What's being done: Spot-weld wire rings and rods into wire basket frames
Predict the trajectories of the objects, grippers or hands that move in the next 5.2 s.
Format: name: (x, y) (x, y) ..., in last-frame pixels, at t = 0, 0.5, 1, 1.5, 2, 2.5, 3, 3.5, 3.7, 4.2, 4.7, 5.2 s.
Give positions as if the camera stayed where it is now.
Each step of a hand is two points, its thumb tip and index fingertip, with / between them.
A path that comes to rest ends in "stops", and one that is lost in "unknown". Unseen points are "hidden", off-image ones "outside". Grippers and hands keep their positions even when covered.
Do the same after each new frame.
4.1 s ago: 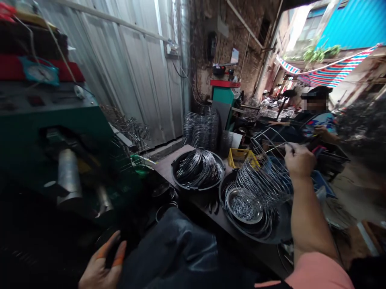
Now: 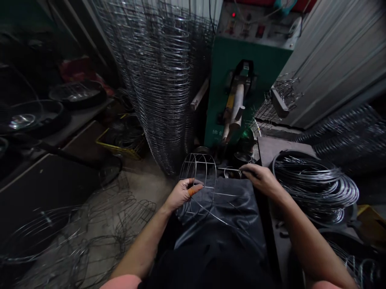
wire basket frame: (198, 183) (206, 173) (214, 162) (216, 157) (216, 156) (215, 154) (215, 155) (218, 152) (217, 151) (216, 150) (215, 149) (196, 162)
pair of U-shaped wires: (224, 183) (225, 167) (230, 151) (232, 147) (234, 145) (234, 151) (236, 149) (238, 145) (237, 144) (237, 142) (235, 140) (230, 157)
left hand: (203, 186)/(203, 185) (206, 159)/(203, 161) (216, 150)/(213, 152) (218, 145)/(214, 147) (218, 144)/(215, 146) (218, 144)/(214, 146) (218, 142)/(216, 145) (219, 140)/(215, 143) (219, 140)/(215, 142) (219, 138)/(216, 140) (220, 136)/(216, 138) (189, 157)/(190, 159)
right hand: (243, 172)/(239, 172) (243, 159)/(240, 159) (241, 151)/(239, 152) (242, 147)/(239, 148) (241, 145)/(238, 146) (207, 173)/(206, 163) (222, 165)/(218, 161) (241, 150)/(239, 149) (242, 149)/(239, 149) (242, 147)/(239, 147) (240, 144)/(238, 145) (251, 188)/(247, 186)

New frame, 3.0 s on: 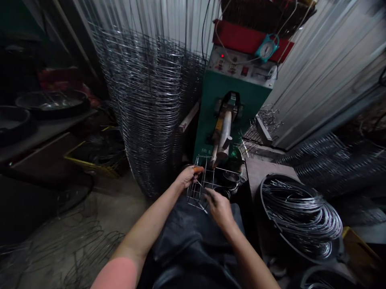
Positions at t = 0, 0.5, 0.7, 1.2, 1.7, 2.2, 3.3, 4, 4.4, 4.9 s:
wire basket frame: (201, 182) (204, 179) (203, 178) (203, 177) (202, 175) (178, 193) (194, 242) (193, 211) (201, 202) (204, 188)
pair of U-shaped wires: (223, 177) (225, 172) (224, 170) (224, 169) (223, 166) (217, 187) (233, 199) (219, 186) (221, 180) (221, 172)
left hand: (205, 169)/(203, 170) (206, 167)/(202, 168) (206, 166)/(202, 167) (206, 164)/(203, 166) (207, 161)/(203, 163) (171, 187)/(172, 189) (173, 210)/(177, 213) (188, 193)/(187, 193) (200, 189)/(197, 189) (204, 184)/(203, 184)
right hand: (208, 196)/(204, 190) (228, 177)/(226, 176) (229, 176)/(227, 175) (229, 174)/(226, 173) (228, 171)/(225, 171) (239, 226)/(234, 222) (220, 251)/(216, 245) (220, 242)/(217, 239) (234, 171)/(230, 174) (226, 158)/(226, 163)

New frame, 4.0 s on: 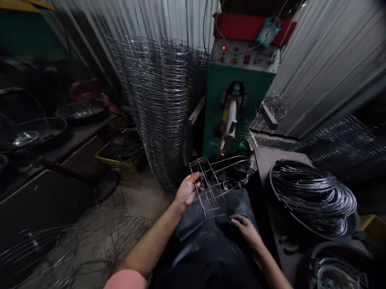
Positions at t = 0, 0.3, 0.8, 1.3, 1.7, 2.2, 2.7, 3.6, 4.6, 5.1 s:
wire basket frame: (207, 188) (213, 181) (215, 171) (212, 165) (212, 164) (212, 167) (216, 216) (213, 186) (210, 173) (214, 168)
pair of U-shaped wires: (228, 166) (230, 163) (229, 156) (226, 152) (226, 152) (226, 153) (246, 167) (242, 181) (232, 164) (230, 160)
left hand: (201, 173)/(200, 174) (211, 170)/(209, 171) (215, 166)/(214, 168) (213, 157)/(212, 159) (214, 154)/(213, 157) (211, 159)/(209, 161) (194, 188)/(196, 188) (213, 194)/(203, 178) (211, 165)/(205, 163) (215, 159)/(209, 160)
right hand: (232, 216)/(230, 215) (242, 154)/(238, 158) (233, 144)/(233, 149) (227, 138)/(231, 143) (227, 138)/(231, 143) (231, 143)/(231, 148) (240, 208)/(241, 190) (222, 213)/(221, 215) (236, 159)/(235, 160) (232, 155)/(233, 157)

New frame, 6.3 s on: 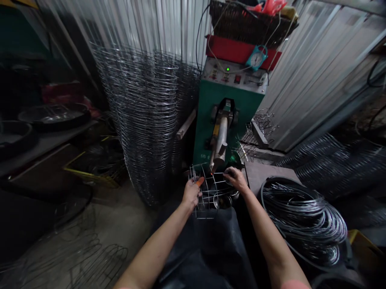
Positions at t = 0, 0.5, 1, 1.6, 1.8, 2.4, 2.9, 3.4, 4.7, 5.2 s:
wire basket frame: (203, 191) (204, 186) (203, 186) (203, 182) (203, 182) (203, 182) (189, 192) (189, 223) (203, 260) (206, 248)
pair of U-shaped wires: (222, 178) (222, 175) (221, 174) (219, 173) (219, 174) (219, 174) (219, 188) (207, 190) (208, 189) (210, 181)
left hand: (205, 176)/(199, 178) (206, 175)/(199, 176) (204, 174)/(198, 175) (204, 169)/(198, 171) (204, 169)/(198, 171) (204, 168)/(198, 170) (179, 191)/(182, 186) (152, 195)/(160, 185) (200, 187)/(207, 182) (201, 177)/(208, 174)
right hand: (223, 173)/(225, 175) (224, 176)/(228, 179) (221, 174)/(225, 177) (219, 170)/(223, 173) (219, 171)/(223, 173) (219, 170)/(223, 173) (239, 192)/(238, 182) (241, 202)/(237, 201) (224, 189)/(218, 181) (221, 179)/(216, 177)

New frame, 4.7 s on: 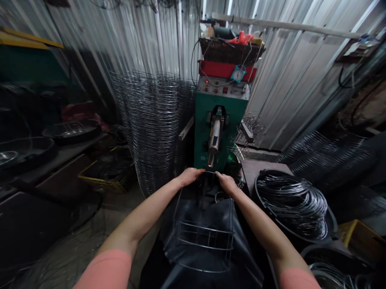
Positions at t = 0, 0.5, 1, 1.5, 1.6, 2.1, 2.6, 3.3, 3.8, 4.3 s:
wire basket frame: (205, 234) (208, 225) (207, 223) (208, 224) (209, 222) (205, 222) (204, 236) (209, 240) (191, 222) (191, 221)
pair of U-shaped wires: (207, 178) (208, 172) (209, 172) (207, 171) (207, 171) (207, 171) (208, 174) (222, 183) (213, 194) (215, 194)
right hand: (220, 178)/(215, 173) (217, 170)/(213, 169) (216, 169)/(213, 170) (216, 169)/(215, 171) (216, 169)/(215, 171) (216, 169)/(217, 172) (219, 173)/(220, 177) (227, 243)/(222, 245) (264, 244)/(260, 235) outside

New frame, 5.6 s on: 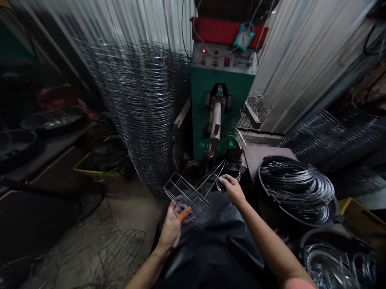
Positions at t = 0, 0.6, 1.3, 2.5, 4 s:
wire basket frame: (189, 199) (192, 193) (191, 183) (191, 179) hidden
pair of U-shaped wires: (211, 178) (211, 171) (209, 165) (206, 161) hidden
short metal rod: (218, 177) (217, 169) (214, 161) hidden hidden
left hand: (190, 207)/(181, 197) (190, 196)/(184, 188) (191, 185)/(184, 179) (191, 178)/(183, 174) unknown
right hand: (220, 178)/(220, 182) (218, 169)/(217, 173) (215, 161)/(215, 164) (212, 182)/(210, 182) (321, 270)/(322, 265)

